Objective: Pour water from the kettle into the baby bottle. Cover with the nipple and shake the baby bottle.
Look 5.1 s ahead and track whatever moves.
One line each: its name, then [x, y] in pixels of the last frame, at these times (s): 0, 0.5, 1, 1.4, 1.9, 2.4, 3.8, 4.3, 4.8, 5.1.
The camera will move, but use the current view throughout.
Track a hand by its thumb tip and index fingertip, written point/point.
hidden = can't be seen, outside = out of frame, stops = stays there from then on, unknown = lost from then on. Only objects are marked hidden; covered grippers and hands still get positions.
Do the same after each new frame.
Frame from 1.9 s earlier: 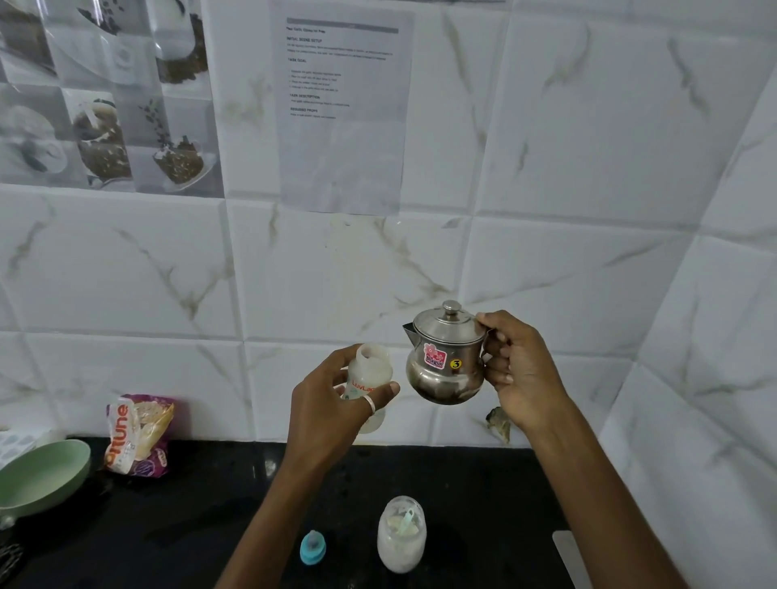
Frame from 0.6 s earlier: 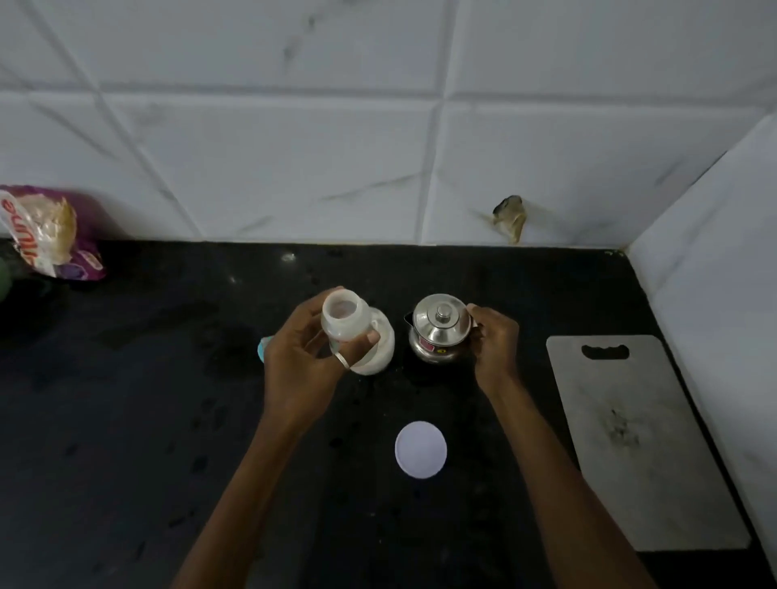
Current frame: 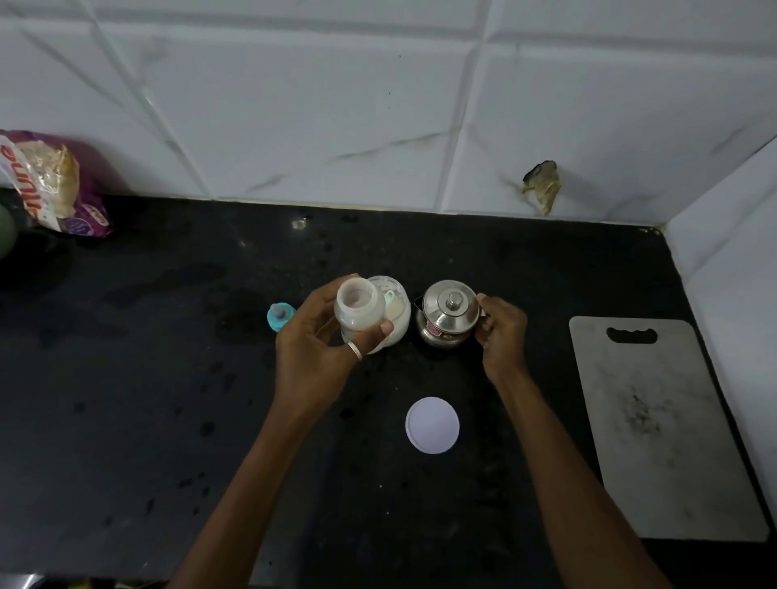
clear baby bottle: [361, 311] [362, 345] [311, 384] [185, 332] [168, 321] [192, 323] [170, 122] [81, 55] [61, 88] [63, 100]
left hand: [382, 327]/[352, 284] [385, 363]/[355, 313] [343, 397]/[308, 336] [215, 344]/[185, 292] [191, 333]/[169, 290] [211, 336]/[193, 297] [232, 126]/outside unknown
right hand: [477, 299]/[484, 317] [507, 309]/[501, 321] [477, 309]/[470, 319] [340, 298]/[344, 300] [274, 324]/[291, 292] [280, 330]/[281, 298] unknown

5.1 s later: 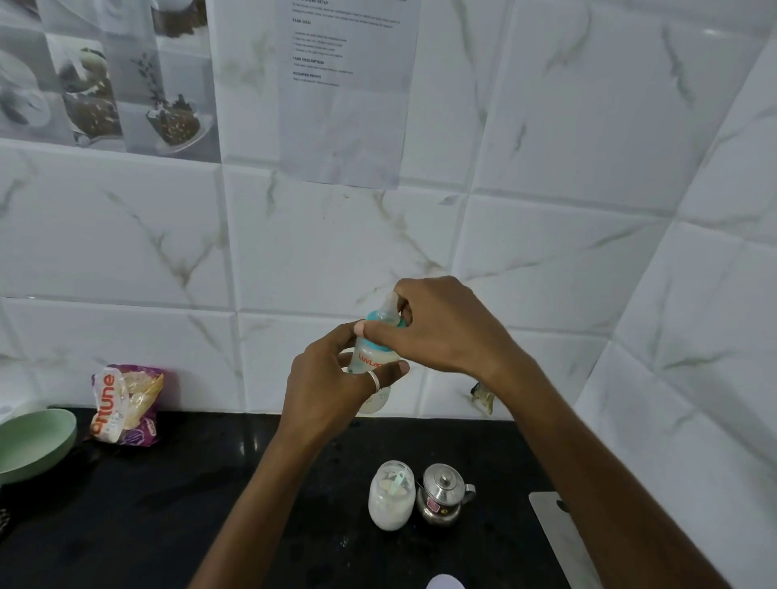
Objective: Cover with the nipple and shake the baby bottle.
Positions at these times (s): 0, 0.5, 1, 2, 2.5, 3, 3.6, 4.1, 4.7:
left hand: [405, 362]/[378, 323] [386, 376]/[388, 338] [391, 358]/[376, 326] [392, 355]/[396, 331] [377, 353]/[384, 326] [391, 349]/[387, 316] [381, 352]/[390, 326] [395, 347]/[383, 316] [389, 349]/[370, 311]
right hand: [358, 322]/[391, 320] [386, 333]/[367, 297] [370, 331]/[373, 297] [387, 298]/[368, 281] [380, 311]/[369, 286] [364, 321]/[384, 290] [390, 308]/[376, 284] [365, 320]/[388, 291] [363, 316]/[385, 296]

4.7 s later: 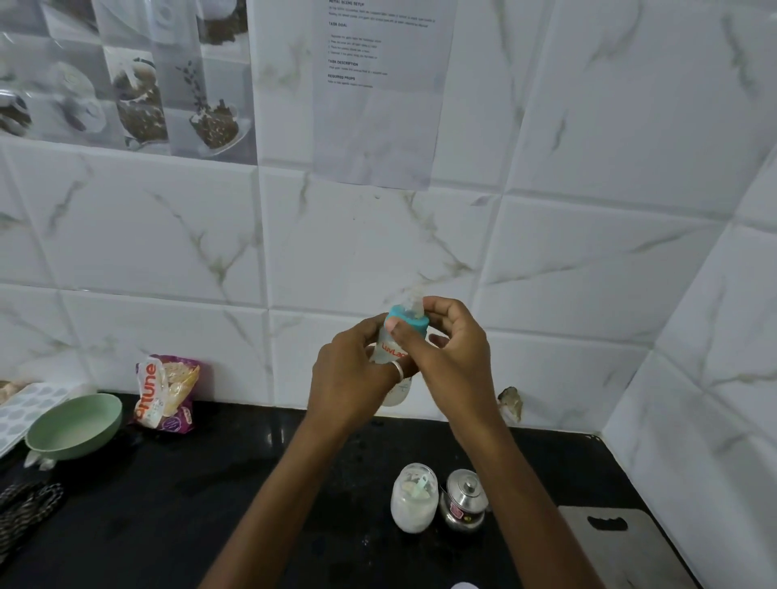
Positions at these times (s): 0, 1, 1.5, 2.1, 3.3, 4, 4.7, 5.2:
clear baby bottle: [393, 364] [399, 389] [398, 382] [390, 383] [398, 315] [426, 287] [411, 305] [406, 313]
bottle nipple with blue ring: [408, 317] [404, 328] [403, 329] [402, 343] [425, 276] [464, 257] [442, 267] [433, 271]
left hand: [416, 353]/[399, 314] [414, 374]/[420, 347] [412, 370]/[408, 337] [402, 374]/[390, 331] [333, 286]/[338, 274] [332, 276]/[341, 274] stops
right hand: [392, 319]/[414, 299] [400, 336]/[387, 299] [388, 330]/[400, 301] [377, 365]/[387, 341] [392, 300]/[399, 292] [416, 274]/[418, 270] [414, 285]/[413, 281] [407, 300]/[407, 289]

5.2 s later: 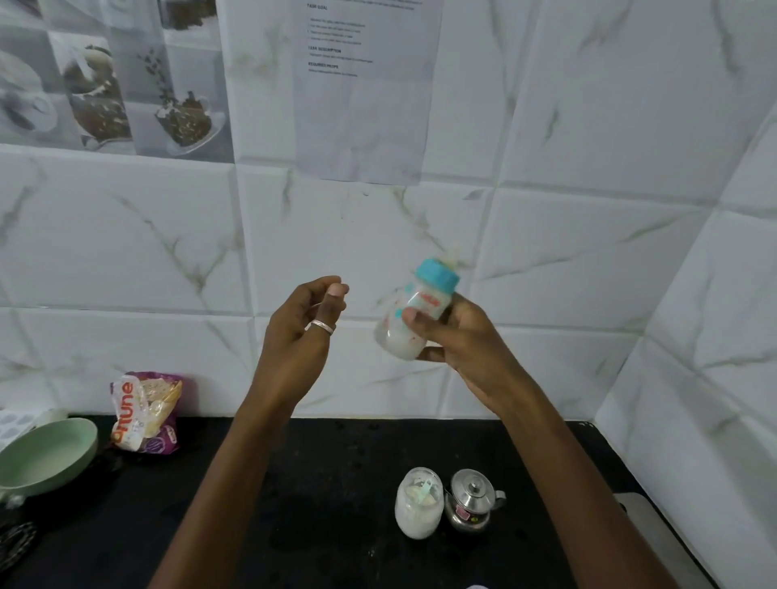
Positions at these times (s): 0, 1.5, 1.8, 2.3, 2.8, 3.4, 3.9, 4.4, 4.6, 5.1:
clear baby bottle: [412, 319] [453, 289] [455, 286] [449, 292] [424, 325] [441, 308] [424, 325] [430, 317] [455, 289] [464, 285]
bottle nipple with blue ring: [438, 273] [490, 257] [498, 256] [483, 255] [451, 278] [472, 265] [446, 275] [456, 269] [496, 254] [504, 249]
right hand: [413, 307]/[410, 293] [448, 282]/[441, 271] [443, 283]/[443, 271] [439, 283]/[438, 271] [421, 314]/[418, 297] [430, 297]/[431, 283] [417, 311]/[420, 296] [426, 304]/[424, 287] [450, 281]/[441, 270] [462, 278]/[452, 265]

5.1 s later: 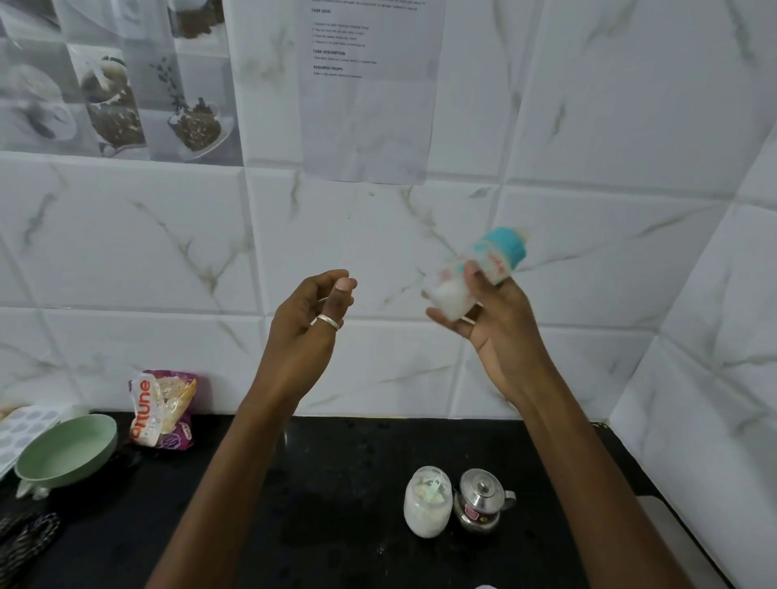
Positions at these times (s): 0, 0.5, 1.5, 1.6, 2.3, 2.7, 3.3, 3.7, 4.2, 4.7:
clear baby bottle: [466, 282] [442, 307] [467, 296] [450, 318] [472, 294] [441, 312] [435, 314] [475, 291] [442, 323] [442, 330]
bottle nipple with blue ring: [506, 245] [467, 261] [509, 258] [470, 268] [515, 257] [464, 260] [458, 263] [515, 254] [468, 277] [469, 284]
right hand: [463, 275]/[455, 263] [434, 292]/[434, 278] [462, 287]/[459, 274] [442, 310]/[440, 291] [466, 283]/[459, 274] [438, 297]/[434, 282] [428, 302]/[428, 286] [469, 277]/[463, 271] [437, 308]/[433, 294] [437, 315]/[436, 298]

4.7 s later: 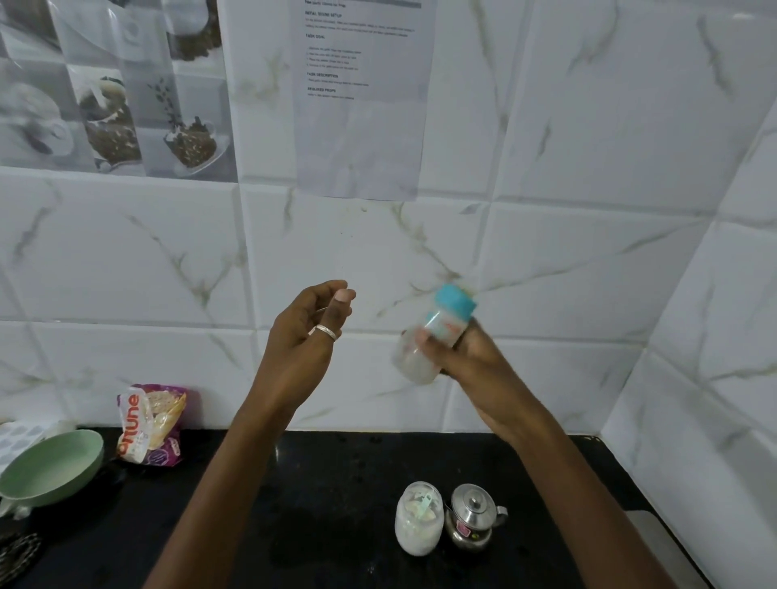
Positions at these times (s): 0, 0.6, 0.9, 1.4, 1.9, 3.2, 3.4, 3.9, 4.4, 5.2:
clear baby bottle: [430, 345] [428, 342] [433, 337] [467, 303] [470, 299] [453, 311] [475, 297] [435, 326] [422, 336] [461, 318]
bottle nipple with blue ring: [456, 300] [448, 295] [453, 290] [503, 270] [506, 265] [486, 270] [518, 266] [464, 280] [447, 288] [501, 288]
right hand: [425, 331]/[425, 313] [425, 328]/[425, 310] [433, 318]/[429, 305] [464, 290]/[457, 279] [472, 288]/[466, 272] [447, 300]/[446, 284] [476, 284]/[467, 276] [431, 309]/[431, 295] [416, 318]/[420, 307] [458, 304]/[452, 295]

